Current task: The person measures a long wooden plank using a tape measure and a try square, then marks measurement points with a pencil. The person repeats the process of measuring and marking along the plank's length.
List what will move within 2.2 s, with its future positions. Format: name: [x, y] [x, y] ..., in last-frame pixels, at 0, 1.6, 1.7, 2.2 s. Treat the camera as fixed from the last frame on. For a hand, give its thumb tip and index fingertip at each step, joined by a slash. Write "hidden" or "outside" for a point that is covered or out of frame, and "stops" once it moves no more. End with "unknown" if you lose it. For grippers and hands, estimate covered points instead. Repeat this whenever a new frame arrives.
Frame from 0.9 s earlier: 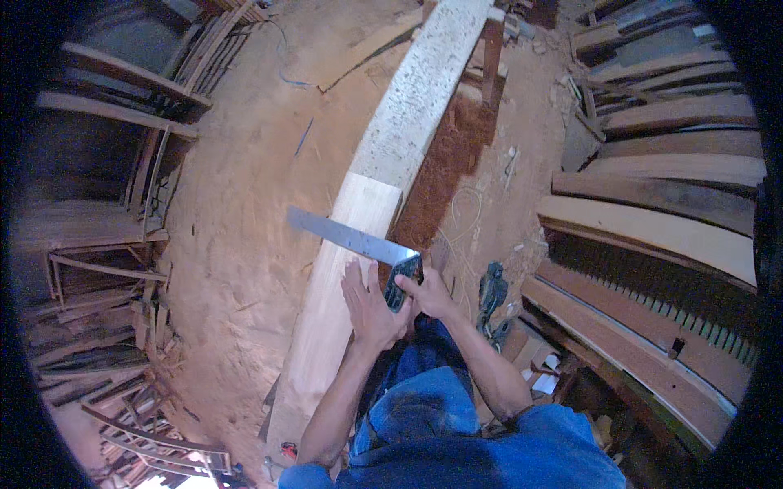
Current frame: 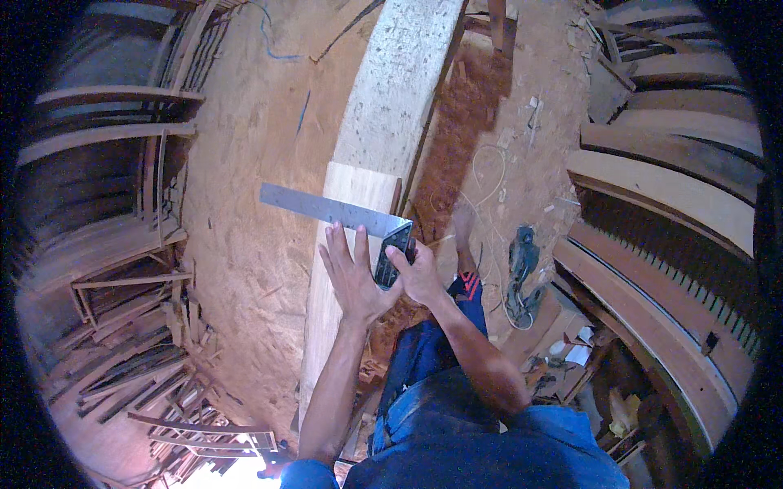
metal try square with black handle: [357, 218] [355, 211] [344, 209] [344, 207]
black pencil: hidden [446, 179] [384, 171] [379, 192]
right hand: [387, 249]/[386, 252] [425, 183]/[418, 193] [372, 167]/[375, 173] [364, 198]/[368, 193]

